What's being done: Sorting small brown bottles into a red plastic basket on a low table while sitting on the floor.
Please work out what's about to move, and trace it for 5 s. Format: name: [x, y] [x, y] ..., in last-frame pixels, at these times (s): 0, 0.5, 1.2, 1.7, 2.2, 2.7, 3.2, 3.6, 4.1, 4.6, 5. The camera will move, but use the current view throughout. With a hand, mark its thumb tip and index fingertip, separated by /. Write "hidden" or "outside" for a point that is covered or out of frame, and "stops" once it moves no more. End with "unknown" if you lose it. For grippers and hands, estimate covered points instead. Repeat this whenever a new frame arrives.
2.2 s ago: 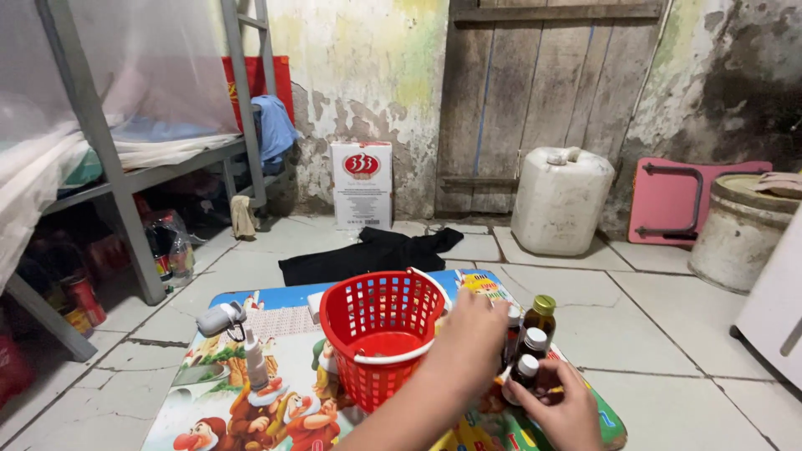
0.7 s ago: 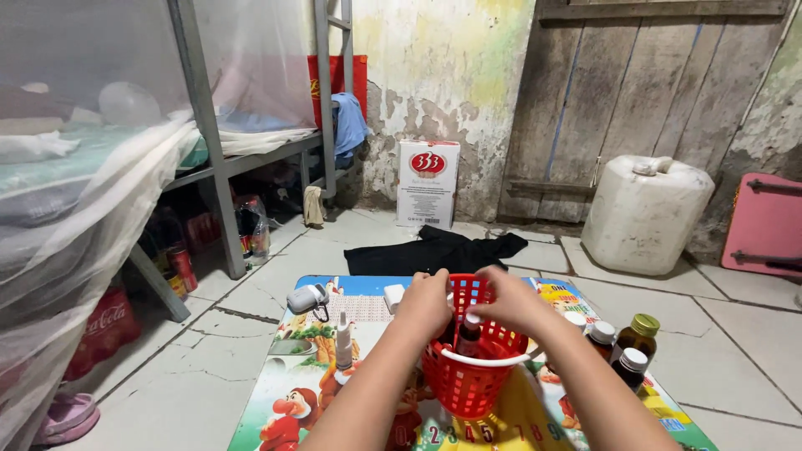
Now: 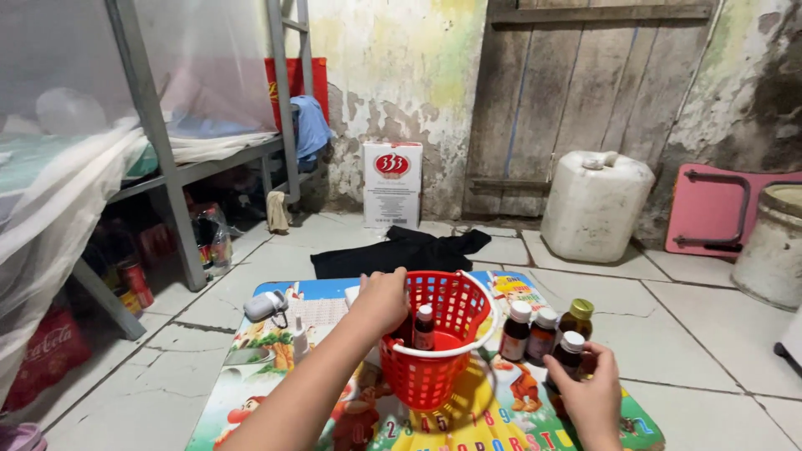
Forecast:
brown bottle with gold cap: [575, 323] [575, 323] [575, 323] [575, 323] [575, 323] [575, 323] [574, 338] [589, 338] [589, 356] [586, 360] [574, 342]
large brown bottle with white cap: [402, 326] [409, 307] stops
brown bottle with white cap and white label: [515, 331] [531, 338] [451, 298] [425, 324] [424, 323] [422, 324] [422, 331] stops
small brown bottle with grayish cap: [540, 336] [540, 336] [540, 336] [540, 336] [540, 336] [540, 336] [540, 336] [544, 334] [407, 275] [394, 328] hidden
slim dark bottle with white cap: [565, 360] [565, 360] [569, 365] [587, 361] [453, 318] [450, 312] stops
left hand: [404, 296]/[400, 288] [528, 334]/[531, 323] [446, 274]/[436, 274] [433, 315]/[427, 308] [429, 321]/[429, 309] [429, 318]/[429, 308] [454, 316]/[452, 299] [554, 341]/[555, 330] [408, 266]/[402, 241] [403, 334]/[407, 319] [404, 331]/[411, 326]
right hand: [550, 362]/[583, 348] [549, 364]/[576, 349] [552, 366]/[580, 351] [571, 364]/[601, 335] [453, 316]/[445, 290] [576, 300]/[609, 272] [566, 358]/[583, 333] [584, 342]/[592, 340] [588, 351]/[640, 341] [586, 347]/[628, 332] [612, 310]/[605, 307]

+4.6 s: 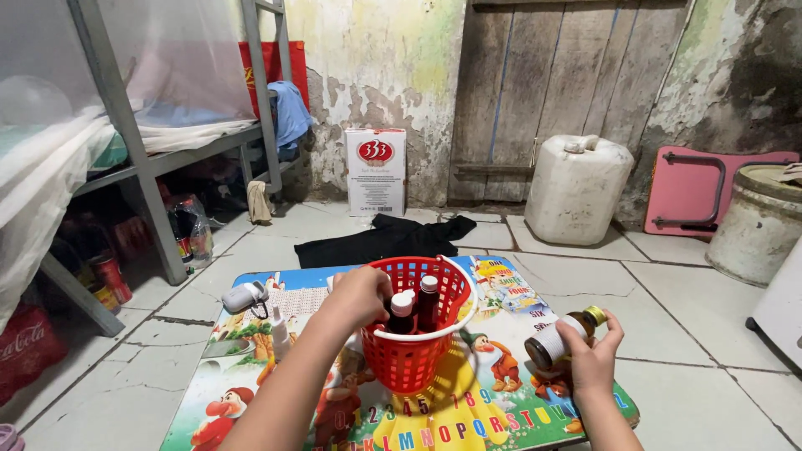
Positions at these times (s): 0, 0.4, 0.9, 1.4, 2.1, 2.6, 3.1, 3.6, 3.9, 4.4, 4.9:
brown bottle with gold cap: [564, 338] [551, 321] [419, 270] [428, 300] stops
large brown bottle with white cap: [384, 288] [384, 288] [384, 288] [384, 288] [384, 288] [384, 288] [384, 288] [384, 288] [384, 288] [384, 288] [380, 308]
brown bottle with white cap and white label: [401, 314] [401, 314] [401, 314] [399, 309] [466, 238] [521, 302] [518, 298] [525, 297] [524, 294] [505, 287] [505, 287]
small brown bottle with grayish cap: [375, 313] hidden hidden hidden hidden hidden [376, 290] [511, 302] [506, 306] [486, 305] [486, 305]
left hand: [383, 319]/[388, 303] [384, 316]/[392, 310] [383, 320]/[391, 307] [384, 322]/[391, 308] [389, 321]/[389, 295] [381, 308]/[392, 304] [378, 279]/[385, 258] [517, 302]/[520, 277] [515, 321]/[514, 288] [419, 246]/[414, 246] [384, 291]/[392, 277]
right hand: [564, 326]/[605, 310] [589, 289]/[583, 287] [413, 254]/[424, 234] [412, 315]/[420, 290] [483, 236]/[495, 236] [525, 298]/[539, 296] [512, 328]/[528, 300] [542, 327]/[536, 300] [537, 323]/[534, 301] [533, 321]/[533, 302] [530, 294]/[544, 268]

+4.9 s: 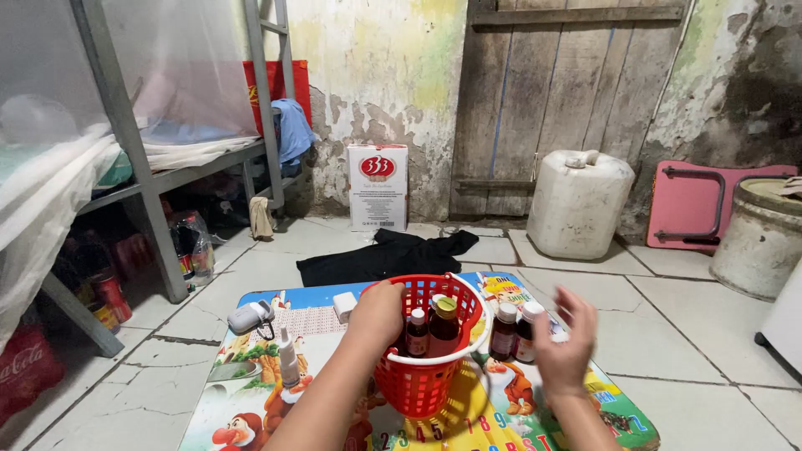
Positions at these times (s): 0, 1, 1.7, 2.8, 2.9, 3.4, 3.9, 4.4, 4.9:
brown bottle with gold cap: [442, 326] [576, 345] [558, 333] [560, 333] [556, 325] stops
large brown bottle with white cap: [396, 332] [391, 316] [396, 309] [524, 339] stops
small brown bottle with nozzle cap: [416, 333] [416, 333] [416, 333] [418, 332] [419, 332] [419, 331] [415, 332] [418, 331] [428, 302]
slim dark bottle with white cap: [437, 303] [437, 303] [437, 303] [437, 303] [437, 303] [439, 327] [534, 305] [552, 352] [551, 357]
left hand: [393, 311]/[401, 296] [394, 302]/[397, 295] [393, 278]/[397, 278] [416, 316]/[415, 315] [418, 319]/[418, 313] [413, 312]/[419, 310] [417, 321]/[415, 312] [417, 317]/[416, 310] [429, 280]/[432, 265]
right hand: [543, 313]/[556, 288] [571, 335]/[613, 292] [539, 359]/[565, 329] [567, 356]/[564, 326] [569, 344]/[567, 325] [437, 306]/[431, 295] [570, 311]/[589, 282] [554, 347]/[572, 324] [581, 336]/[582, 326]

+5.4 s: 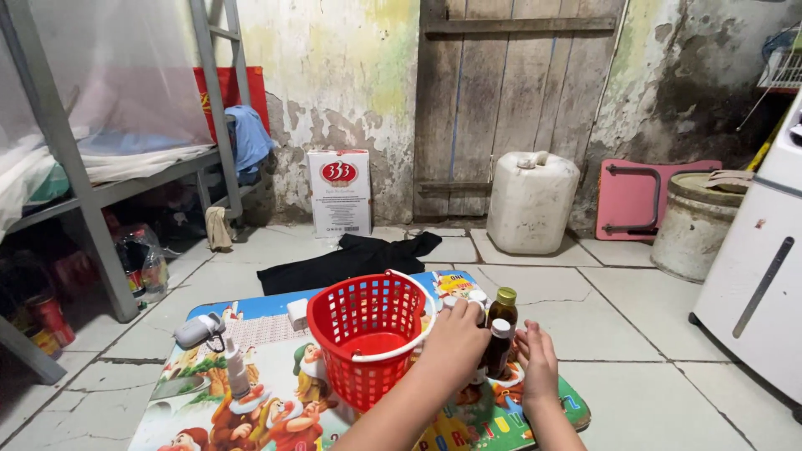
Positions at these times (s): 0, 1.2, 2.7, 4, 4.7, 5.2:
large brown bottle with white cap: hidden [344, 302] [337, 327] [336, 319] stops
small brown bottle with nozzle cap: [474, 373] [479, 366] [358, 332] [360, 326] [360, 326] hidden
small brown bottle with grayish cap: [450, 304] [450, 304] [450, 304] [457, 325] [340, 322] [356, 330]
slim dark bottle with white cap: [496, 348] [496, 348] [496, 348] [503, 348] [501, 349] [522, 348]
left hand: [475, 344]/[476, 336] [344, 282]/[337, 275] [335, 315]/[346, 299] [466, 328]/[464, 316] [349, 316]/[339, 313] [360, 324]/[357, 316]
right hand: [538, 326]/[523, 322] [526, 330]/[526, 320] [357, 315]/[359, 305] [491, 348]/[518, 344] [489, 348]/[515, 343] [511, 349]/[533, 329]

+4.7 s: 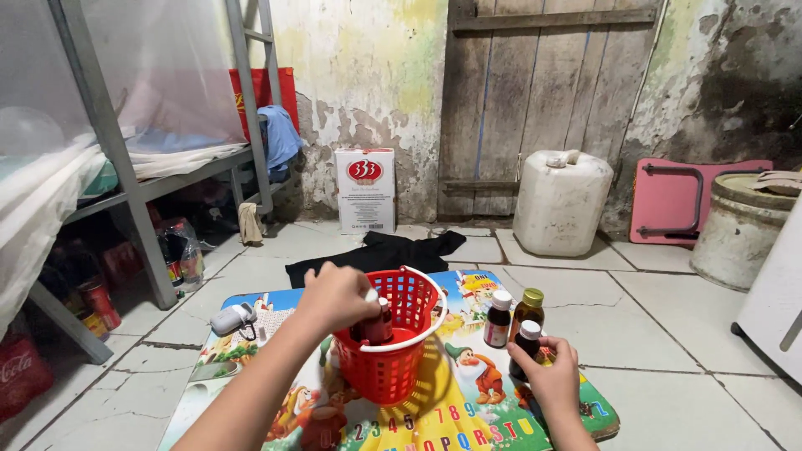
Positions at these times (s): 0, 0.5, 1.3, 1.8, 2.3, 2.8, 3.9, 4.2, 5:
brown bottle with gold cap: [528, 313] [528, 313] [528, 313] [528, 313] [534, 325] [543, 339] [443, 262] [372, 322] [380, 325]
brown bottle with white cap and white label: [497, 319] [497, 319] [497, 319] [497, 319] [497, 319] [482, 246] [365, 308] [361, 310] [359, 305]
small brown bottle with grayish cap: [365, 313] [380, 322] [383, 322] [384, 319] [384, 315] [384, 315] [384, 315] [398, 303] [438, 269]
slim dark bottle with white cap: [524, 350] [547, 349] [405, 318] [403, 310] stops
left hand: [372, 309]/[363, 305] [383, 317]/[380, 309] [381, 327]/[386, 311] [377, 332]/[389, 309] [472, 285]/[474, 270] [469, 239]/[463, 221] [365, 318]/[358, 307] [361, 322]/[354, 312] [350, 318]/[354, 312]
right hand: [512, 348]/[539, 345] [535, 349]/[558, 330] [407, 321]/[393, 298] [525, 311]/[572, 292] [520, 324]/[534, 320] [531, 323]/[582, 311] [462, 226]/[493, 223] [366, 349]/[368, 315] [458, 267]/[462, 256]

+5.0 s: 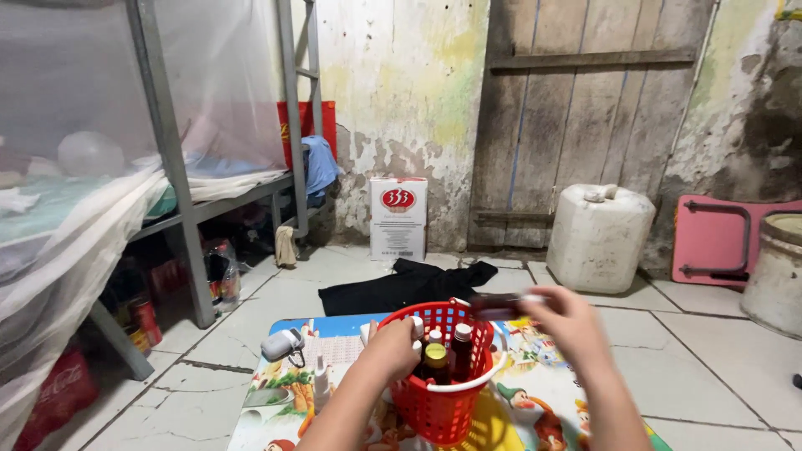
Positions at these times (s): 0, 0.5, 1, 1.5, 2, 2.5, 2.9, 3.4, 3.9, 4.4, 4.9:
brown bottle with gold cap: [435, 365] [435, 365] [435, 365] [435, 365] [435, 365] [432, 355] [537, 304] [584, 356] [572, 355] [577, 362] [577, 362]
large brown bottle with white cap: [416, 343] [416, 343] [416, 343] [416, 343] [418, 351] [416, 346] [419, 343] [421, 343] [426, 346] [568, 411] [551, 386]
brown bottle with white cap and white label: [416, 338] [422, 336] [518, 254] [554, 357] [524, 356] stops
small brown bottle with grayish cap: [504, 307] [534, 359] [554, 360] [566, 364] [551, 359] stops
left hand: [410, 351]/[414, 346] [414, 349]/[418, 342] [504, 256]/[513, 237] [538, 342]/[529, 342] [418, 328]/[414, 324] [415, 334]/[415, 331] [415, 337]/[417, 327] [418, 335]/[421, 324] [425, 331]/[420, 325] [556, 368]/[552, 359] [493, 317]/[491, 292]
right hand: [525, 306]/[527, 294] [528, 356]/[540, 333] [542, 367]/[559, 348] [567, 370]/[561, 352] [574, 352]/[559, 363] [427, 369]/[436, 361] [555, 293]/[579, 265] [577, 344]/[600, 334] [576, 353]/[572, 376] [612, 353]/[582, 382] [616, 358]/[584, 385]

